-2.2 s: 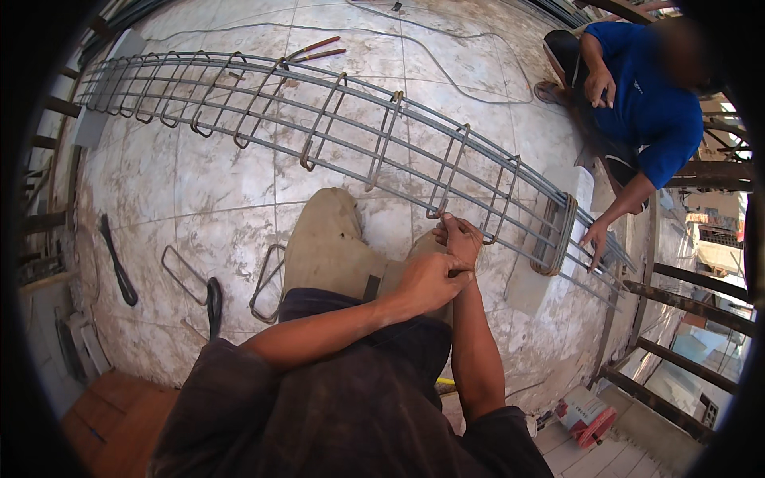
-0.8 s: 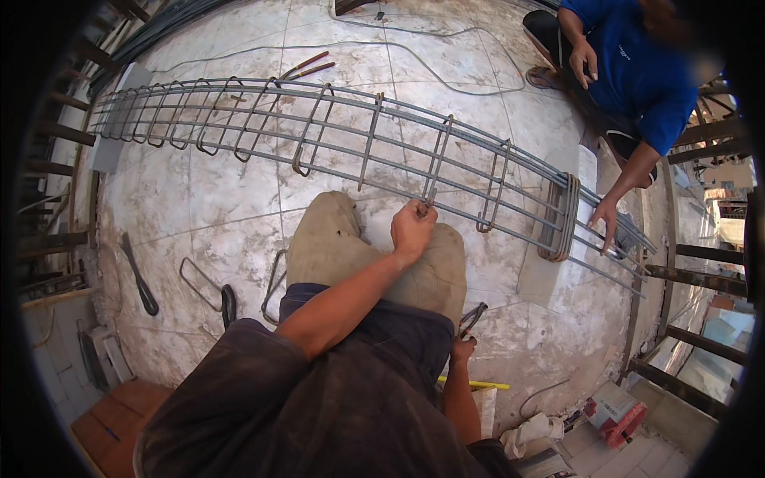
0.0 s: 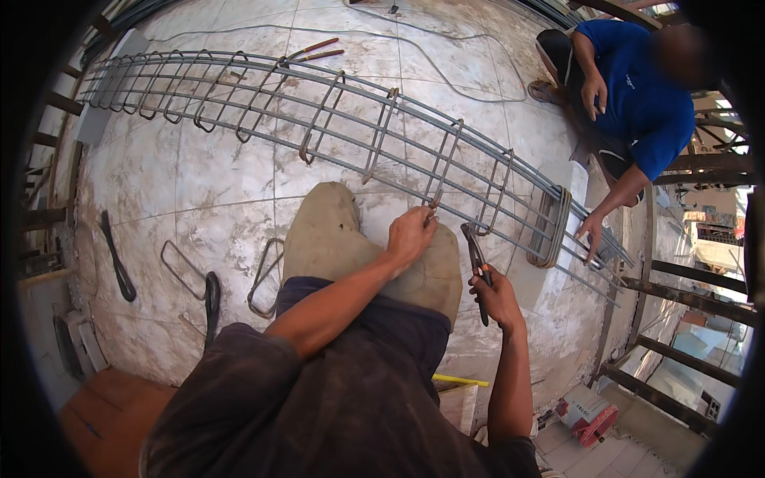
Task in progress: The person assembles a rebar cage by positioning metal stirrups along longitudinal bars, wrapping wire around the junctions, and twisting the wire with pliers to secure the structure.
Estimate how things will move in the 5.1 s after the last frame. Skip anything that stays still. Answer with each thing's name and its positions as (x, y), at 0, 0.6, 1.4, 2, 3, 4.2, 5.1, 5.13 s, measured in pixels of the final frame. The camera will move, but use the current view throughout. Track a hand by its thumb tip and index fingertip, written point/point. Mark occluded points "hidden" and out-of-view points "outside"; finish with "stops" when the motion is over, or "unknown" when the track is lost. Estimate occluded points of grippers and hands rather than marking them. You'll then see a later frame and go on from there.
dark pliers with orange bands: (477, 265) (454, 253) (451, 241) (448, 251) (447, 245) (437, 255) stops
left hand: (435, 220)/(430, 214) (438, 224)/(435, 217) (458, 218)/(460, 237) (464, 225)/(455, 242) (463, 226)/(462, 240) (464, 125)/(460, 131) (468, 161)/(464, 146) (460, 176)/(455, 160)
right hand: (476, 277)/(474, 273) (452, 260)/(452, 252) (440, 271)/(453, 273) (455, 256)/(448, 267) (439, 282)/(460, 278) (423, 282)/(437, 291) (417, 277)/(422, 292) (417, 277)/(422, 291)

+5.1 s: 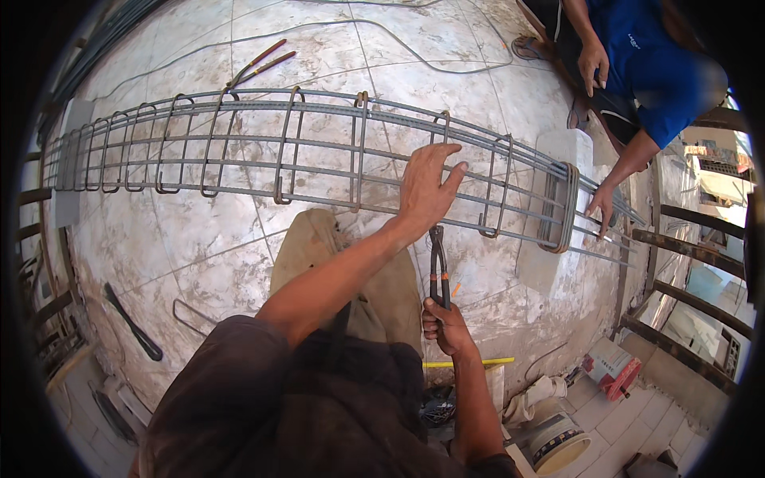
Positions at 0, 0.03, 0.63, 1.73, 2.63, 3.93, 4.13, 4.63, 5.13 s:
dark pliers with orange bands: (439, 269) (437, 270) (438, 267) (456, 262) (444, 262) (458, 273) (482, 298) (505, 328) (483, 294)
thin tie wire: (431, 223) (431, 223) (431, 223) (431, 223) (426, 226) (453, 247) (475, 269) (495, 313) (200, 288)
left hand: (461, 169)/(453, 150) (454, 189)/(446, 170) (453, 235)/(449, 251) (457, 239)/(461, 242) (420, 218)/(427, 215) (473, 238)/(464, 254) (485, 273)/(488, 276) (489, 281)/(493, 288) (219, 220)/(243, 188)
right hand: (426, 299)/(434, 311) (426, 299)/(434, 310) (431, 297)/(434, 308) (449, 295)/(459, 302) (436, 290)/(447, 297) (451, 303)/(456, 316) (479, 321)/(458, 331) (506, 367)/(477, 335) (480, 312)/(490, 299)

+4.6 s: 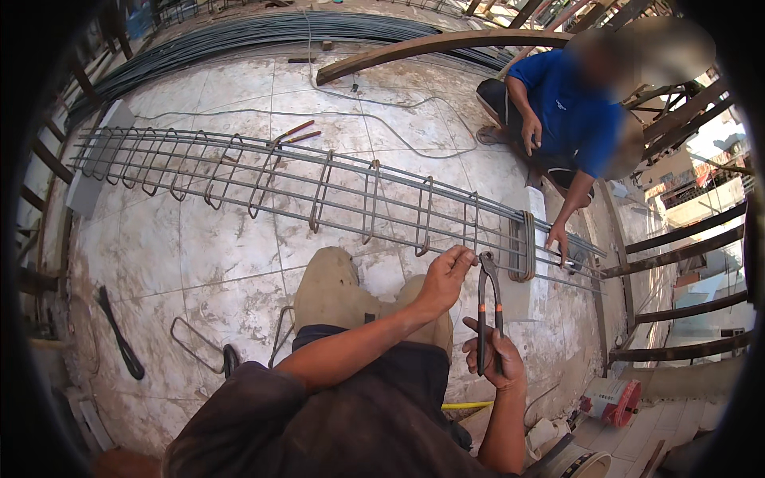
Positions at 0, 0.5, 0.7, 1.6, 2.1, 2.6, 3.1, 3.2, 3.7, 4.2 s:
dark pliers with orange bands: (489, 301) (467, 332) (466, 337) (452, 350) stops
thin tie wire: (476, 257) (353, 148) (386, 169) (408, 317) (359, 184) (436, 168) (439, 172) (441, 172) (443, 169) (448, 187)
rectangular metal stirrup: (424, 216) (424, 216) (424, 216) (424, 216) (424, 216) (416, 216) (406, 224) (408, 224) (410, 222) (452, 201)
left hand: (469, 253)/(473, 265) (358, 138)/(358, 141) (370, 162)/(365, 166) (369, 312)/(369, 305) (347, 179)/(336, 183) (427, 179)/(409, 179) (422, 178)/(409, 178) (423, 178)/(411, 179) (424, 175)/(411, 178) (423, 193)/(404, 197)
right hand: (498, 330)/(468, 319) (466, 348)/(474, 337) (451, 357)/(460, 347) (412, 316)/(405, 314) (451, 214)/(447, 212) (414, 266)/(401, 262) (399, 264)/(395, 258) (400, 265)/(396, 258) (404, 265)/(399, 260) (464, 210)/(469, 198)

